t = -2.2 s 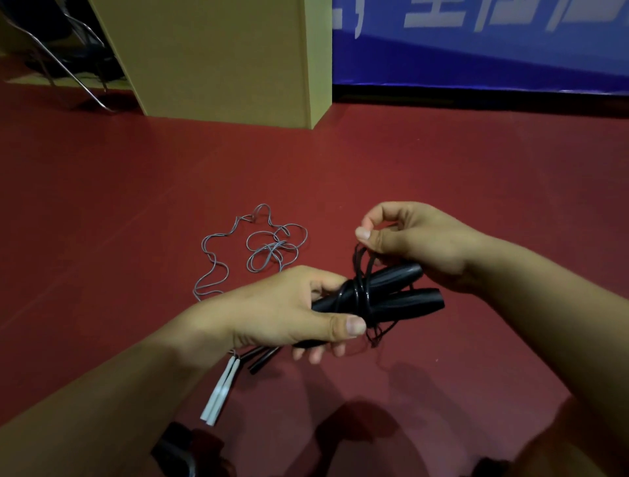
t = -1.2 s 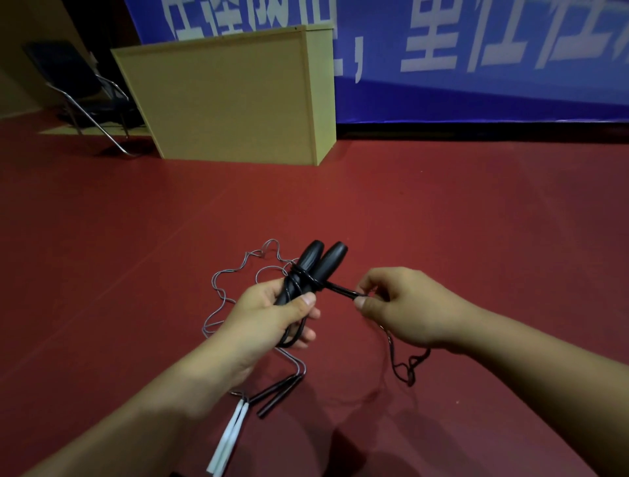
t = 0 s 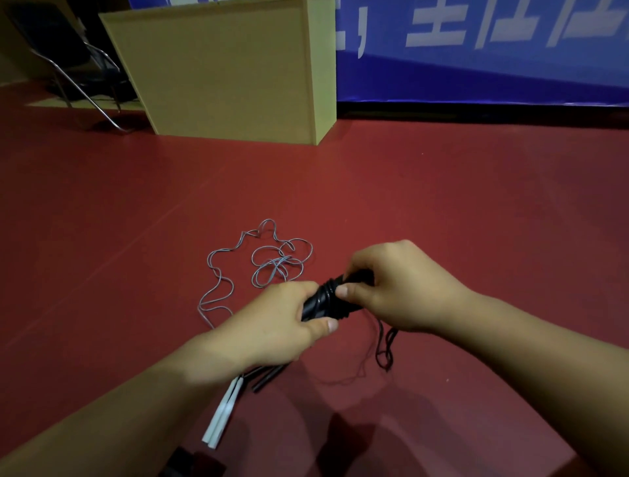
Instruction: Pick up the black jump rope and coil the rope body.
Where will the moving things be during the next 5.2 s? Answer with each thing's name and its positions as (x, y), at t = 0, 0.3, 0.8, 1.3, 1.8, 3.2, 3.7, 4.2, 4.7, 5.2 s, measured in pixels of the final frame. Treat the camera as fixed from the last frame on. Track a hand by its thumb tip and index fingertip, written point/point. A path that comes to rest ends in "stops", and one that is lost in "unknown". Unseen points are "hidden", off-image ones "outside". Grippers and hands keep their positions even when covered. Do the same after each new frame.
black jump rope: (331, 298) (344, 315) (371, 326) (310, 247) (286, 236) (322, 293) (360, 328) (372, 325) (303, 238) (288, 254)
left hand: (335, 319)/(321, 315) (346, 334)/(329, 333) (371, 354)/(369, 354) (308, 259)/(323, 272) (289, 245)/(303, 256) (320, 310)/(309, 312) (353, 343)/(344, 348) (360, 349)/(359, 348) (306, 255)/(308, 263) (292, 267)/(288, 276)
right hand: (335, 285)/(345, 282) (343, 300)/(367, 284) (357, 286)/(370, 285) (338, 261)/(351, 278) (347, 253)/(363, 270) (343, 277)/(361, 291) (354, 267)/(374, 290) (345, 287)/(354, 294) (352, 267)/(360, 281) (336, 272)/(350, 288)

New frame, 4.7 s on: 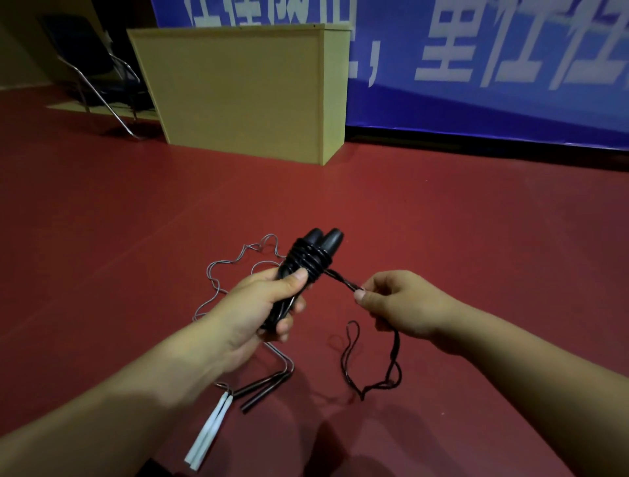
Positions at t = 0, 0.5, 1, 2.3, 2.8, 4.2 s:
black jump rope: (308, 259) (291, 273) (303, 295) (342, 273) (298, 254) (375, 351)
left hand: (310, 276)/(311, 284) (294, 286)/(290, 295) (300, 311)/(289, 318) (337, 291)/(329, 309) (294, 276)/(286, 285) (364, 379)/(326, 359)
right hand: (354, 291)/(362, 306) (338, 295)/(351, 312) (347, 279)/(355, 295) (338, 282)/(335, 303) (309, 308)/(314, 324) (357, 312)/(367, 308)

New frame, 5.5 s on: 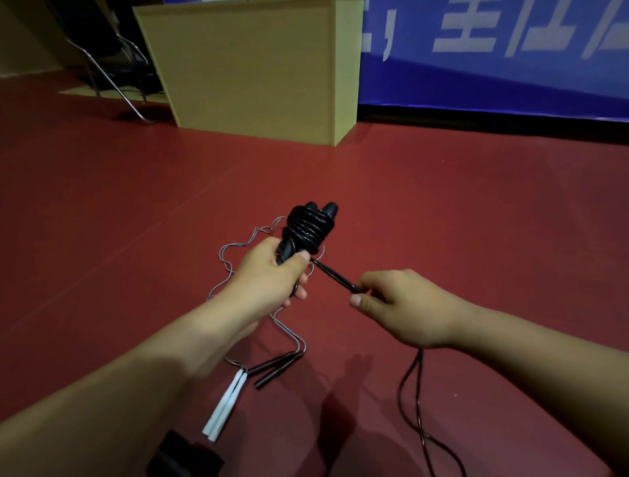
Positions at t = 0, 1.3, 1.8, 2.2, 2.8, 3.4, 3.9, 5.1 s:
black jump rope: (308, 228) (386, 318) (405, 321) (408, 317) (354, 235) (333, 246) (364, 297) (352, 234)
left hand: (305, 253)/(302, 255) (357, 328)/(347, 321) (369, 334)/(364, 329) (359, 336)/(362, 328) (336, 272)/(332, 269) (317, 269)/(311, 266) (341, 310)/(339, 302) (329, 262)/(340, 271)
right hand: (351, 293)/(354, 299) (365, 281)/(379, 275) (374, 279)/(389, 280) (382, 279)/(387, 280) (357, 286)/(355, 293) (342, 304)/(357, 325) (362, 272)/(365, 290) (347, 300)/(347, 305)

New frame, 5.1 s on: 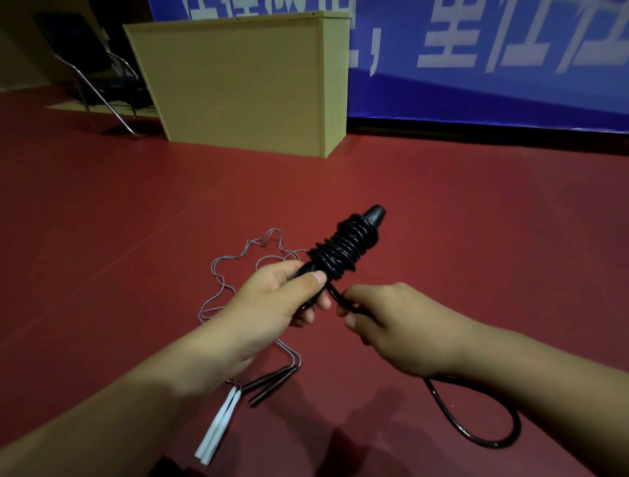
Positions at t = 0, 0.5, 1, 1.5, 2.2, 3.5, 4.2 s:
black jump rope: (344, 247) (354, 254) (357, 300) (405, 363) (405, 317) (389, 301) (389, 356)
left hand: (322, 275)/(333, 284) (338, 276)/(327, 278) (340, 308)/(332, 302) (363, 359)/(362, 360) (363, 320)/(372, 321) (366, 301)/(358, 312) (369, 330)/(372, 330)
right hand: (341, 313)/(341, 318) (364, 302)/(385, 328) (369, 285)/(373, 309) (391, 302)/(414, 321) (386, 279)/(386, 277) (371, 346)/(395, 353) (386, 311)/(401, 334)

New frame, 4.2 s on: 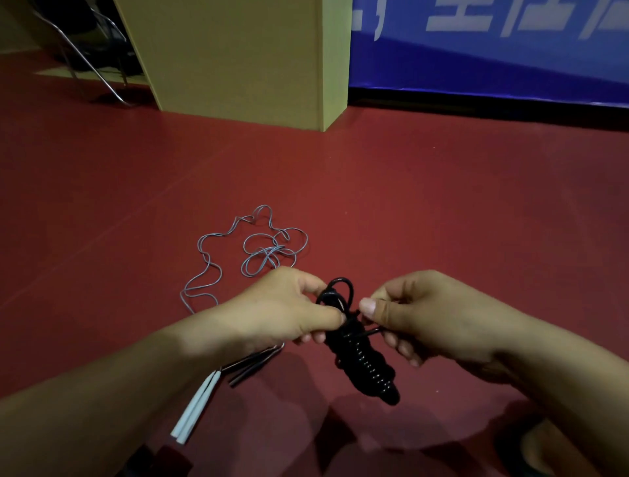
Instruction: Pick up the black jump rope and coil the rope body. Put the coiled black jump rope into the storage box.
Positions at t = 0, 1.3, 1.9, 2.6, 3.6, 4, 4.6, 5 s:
black jump rope: (358, 352) (326, 324) (322, 328) (323, 331) (288, 352) (184, 371) outside outside
left hand: (339, 320)/(343, 321) (345, 249)/(359, 289) (344, 256)/(352, 286) (346, 265)/(357, 292) (367, 291)/(343, 313) (280, 329)/(244, 335) outside outside
right hand: (356, 301)/(371, 329) (363, 267)/(366, 287) (353, 275)/(359, 289) (351, 273)/(360, 290) (375, 265)/(385, 302) (297, 317)/(310, 346) (101, 476)/outside outside

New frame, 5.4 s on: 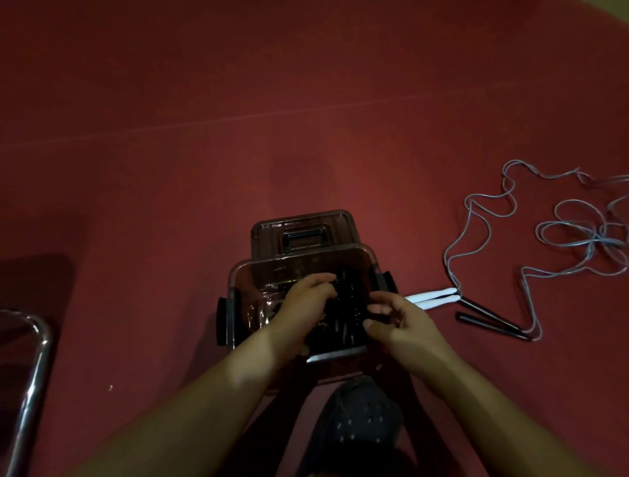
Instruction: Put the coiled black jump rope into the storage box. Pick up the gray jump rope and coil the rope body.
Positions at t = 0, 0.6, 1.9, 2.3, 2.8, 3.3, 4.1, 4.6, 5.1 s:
black jump rope: (339, 317) (366, 287) hidden hidden hidden hidden hidden hidden hidden
gray jump rope with black handles: (493, 321) (485, 312) outside hidden hidden outside outside outside hidden
left hand: (336, 293)/(342, 278) (467, 286)/(466, 284) outside unknown
right hand: (365, 322)/(367, 295) (488, 313)/(490, 301) outside unknown

